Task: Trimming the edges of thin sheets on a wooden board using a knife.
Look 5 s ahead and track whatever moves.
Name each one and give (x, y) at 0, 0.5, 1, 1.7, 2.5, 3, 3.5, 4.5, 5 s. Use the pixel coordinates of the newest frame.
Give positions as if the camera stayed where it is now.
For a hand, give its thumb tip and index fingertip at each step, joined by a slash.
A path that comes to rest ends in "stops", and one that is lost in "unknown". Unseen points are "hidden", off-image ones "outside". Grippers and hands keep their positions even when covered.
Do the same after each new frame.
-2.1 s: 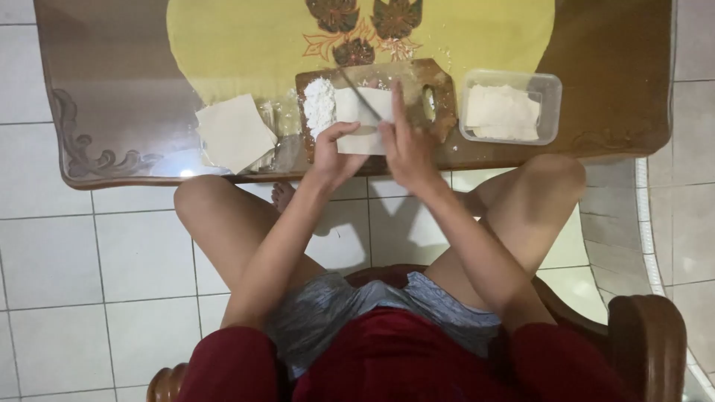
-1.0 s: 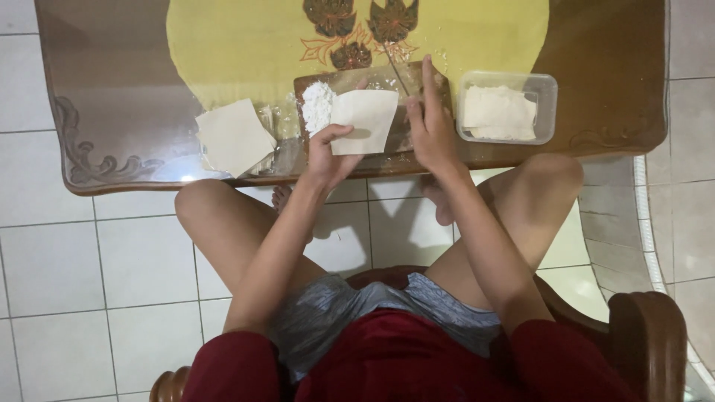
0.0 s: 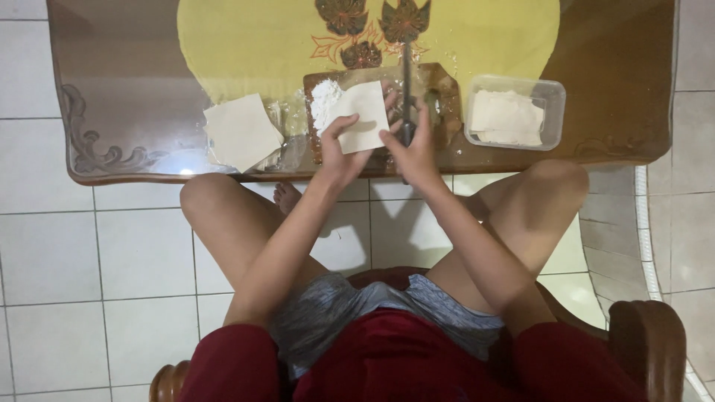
black-handled knife: (407, 98) (373, 112) (361, 114) (365, 110) (364, 113) (386, 94) (408, 84) (404, 99) (355, 116)
left hand: (362, 118)/(381, 84) (360, 133)/(364, 114) (360, 128)/(368, 132) (359, 131)/(359, 132) (363, 129)/(369, 105) (359, 131)/(366, 107) (365, 128)/(367, 117) (357, 110)/(367, 91) (356, 121)/(370, 115)
right hand: (382, 129)/(412, 97) (381, 119)/(397, 77) (374, 122)/(394, 82) (377, 120)/(403, 80) (393, 93)/(415, 55) (396, 95)/(418, 56) (416, 92)/(436, 56) (383, 114)/(414, 78) (373, 131)/(386, 90)

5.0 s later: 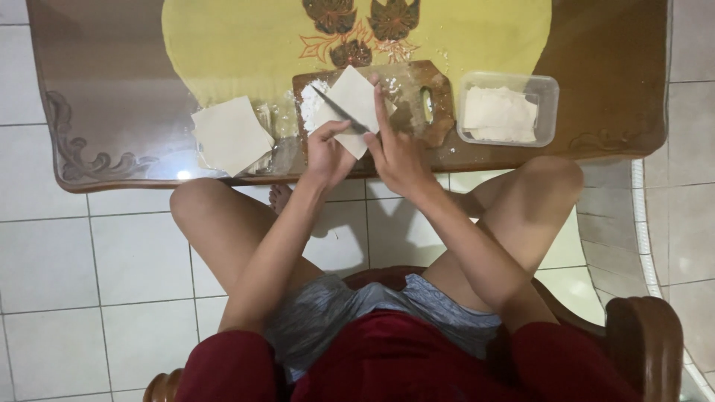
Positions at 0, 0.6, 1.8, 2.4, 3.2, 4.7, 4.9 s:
black-handled knife: (347, 117) (375, 103) (418, 70) (442, 60) (374, 138) (363, 109) (386, 98)
thin square dough sheet: (351, 111) (354, 109) (365, 120) (383, 108) (364, 114) (346, 102) (348, 101)
left hand: (349, 122)/(363, 116) (351, 119)/(368, 100) (327, 110)/(354, 100) (338, 114)/(365, 99) (333, 92)/(375, 84) (349, 123)/(352, 97) (353, 120)/(355, 95)
right hand: (366, 132)/(379, 90) (381, 107)/(395, 68) (392, 110)/(396, 108) (406, 94)/(411, 90) (365, 148)/(374, 141) (376, 121)/(373, 140) (392, 108)/(387, 127)

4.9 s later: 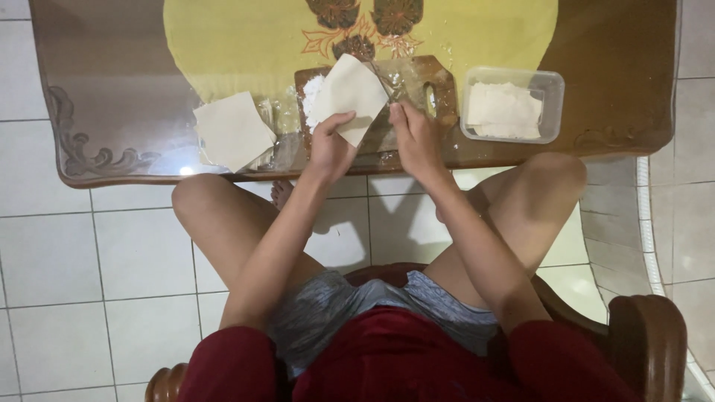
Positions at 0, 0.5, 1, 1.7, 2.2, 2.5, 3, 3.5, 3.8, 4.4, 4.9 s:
black-handled knife: (389, 95) (416, 73) (415, 77) (356, 113) (382, 92) (386, 96) (400, 79) (458, 57) (437, 63) (425, 74) (364, 109)
thin square dough sheet: (350, 98) (376, 95) (379, 111) (355, 96) (355, 96) (355, 97) (358, 99) (387, 92) (388, 121) (376, 122) (352, 105)
left hand: (355, 118)/(357, 92) (350, 105)/(364, 92) (372, 109)/(386, 110) (340, 89)/(365, 78) (336, 94)/(364, 81) (337, 96)/(364, 85) (347, 100)/(357, 88) (352, 107)/(377, 85) (372, 121)/(387, 101) (370, 109)/(383, 111) (348, 120)/(360, 105)
right hand: (395, 105)/(389, 124) (401, 100)/(409, 113) (399, 98)/(404, 99) (365, 131)/(371, 146) (386, 112)/(387, 127) (389, 112)/(389, 130) (409, 97)/(396, 118) (408, 88)/(432, 68) (397, 106)/(427, 54) (402, 99)/(423, 59) (377, 114)/(393, 75)

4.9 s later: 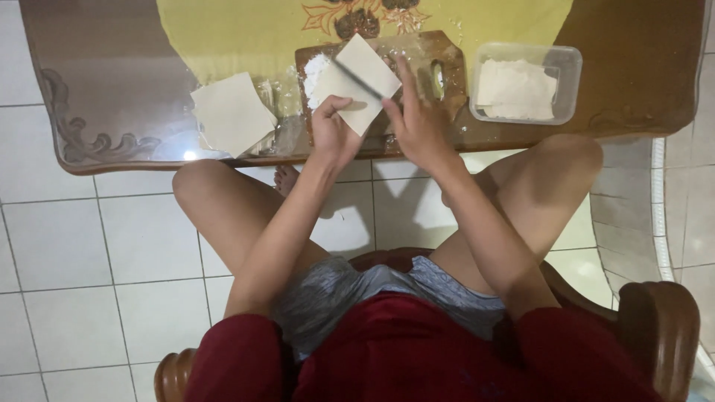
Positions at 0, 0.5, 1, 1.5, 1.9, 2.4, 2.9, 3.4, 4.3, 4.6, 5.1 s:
black-handled knife: (369, 89) (363, 90) (373, 89) (382, 78) (374, 86) (414, 57) (444, 30) (437, 32) (385, 68) (381, 71) (376, 81)
thin square dough sheet: (356, 85) (353, 77) (357, 79) (359, 81) (356, 82) (364, 80) (382, 89) (383, 105) (354, 77) (355, 73) (358, 79)
left hand: (351, 101)/(365, 85) (351, 95)/(360, 64) (354, 97)/(363, 72) (351, 94)/(363, 66) (349, 93)/(366, 73) (355, 88)/(377, 75) (371, 97)/(382, 68) (390, 105)/(404, 84) (360, 107)/(358, 72) (359, 105)/(361, 69) (365, 97)/(380, 88)
right hand: (383, 94)/(399, 52) (369, 99)/(390, 51) (381, 96)/(392, 50) (390, 84)/(412, 42) (384, 89)/(400, 45) (384, 96)/(426, 39) (406, 71)/(447, 18) (406, 69)/(454, 10) (394, 75)/(418, 28) (390, 80)/(406, 38) (384, 90)/(402, 46)

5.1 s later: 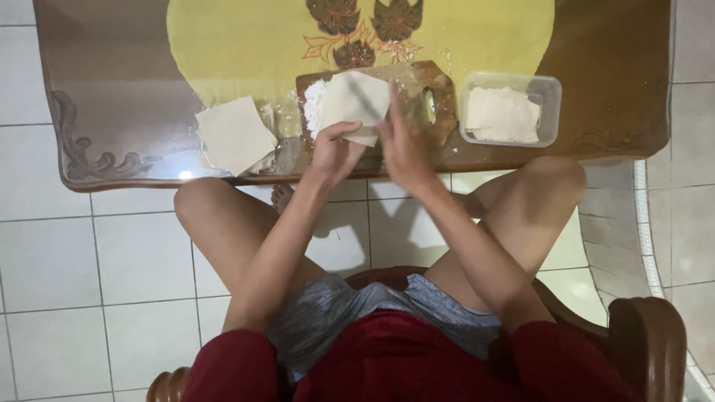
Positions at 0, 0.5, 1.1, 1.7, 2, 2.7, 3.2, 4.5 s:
black-handled knife: (371, 107) (383, 107) (436, 66) (369, 125) (367, 120) (405, 87) (379, 141) (354, 122)
thin square dough sheet: (354, 106) (357, 110) (373, 98) (353, 100) (350, 97) (357, 103) (370, 115) (354, 113)
left hand: (361, 122)/(375, 114) (361, 126)/(374, 108) (342, 107)/(368, 86) (339, 83)/(357, 71) (334, 97)/(353, 86) (348, 94)/(362, 91) (354, 113)/(387, 106) (348, 134)/(353, 123)
right hand: (379, 116)/(395, 76) (386, 111)/(404, 76) (404, 102)/(444, 54) (376, 128)/(396, 79) (398, 110)/(416, 73) (387, 117)/(390, 114) (363, 151)/(371, 140) (364, 146)/(365, 155)

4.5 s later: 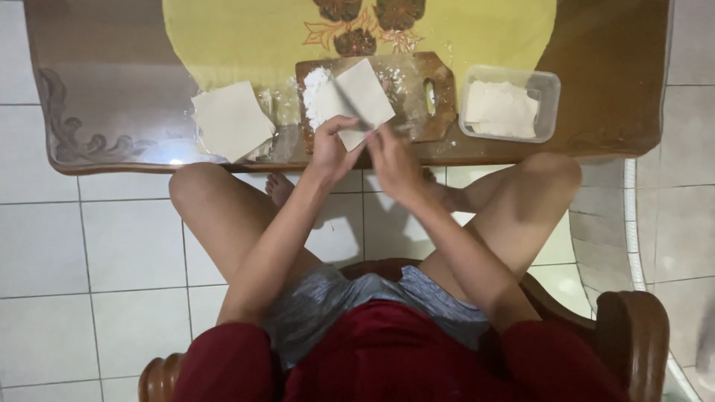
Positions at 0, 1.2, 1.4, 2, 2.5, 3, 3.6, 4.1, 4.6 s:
black-handled knife: (357, 111) (418, 114) (374, 128) (424, 116) (401, 132) (374, 151) (411, 140) (414, 144) (449, 129)
thin square dough sheet: (356, 103) (277, 103) (282, 103) (283, 102) (287, 105) (287, 103) (291, 98) (323, 91) (389, 104)
left hand: (350, 124)/(355, 113) (265, 108)/(266, 92) (264, 96)/(265, 79) (268, 95)/(268, 81) (269, 94)/(271, 83) (274, 97)/(275, 84) (281, 106)/(280, 93) (315, 84)/(312, 64) (405, 109)/(386, 89)
right hand: (368, 134)/(368, 144) (416, 132)/(421, 102) (380, 147)/(375, 117) (423, 135)/(429, 107) (402, 151)/(405, 122) (380, 168)/(377, 138) (407, 157)/(415, 130) (412, 163)/(421, 134) (446, 147)/(457, 117)

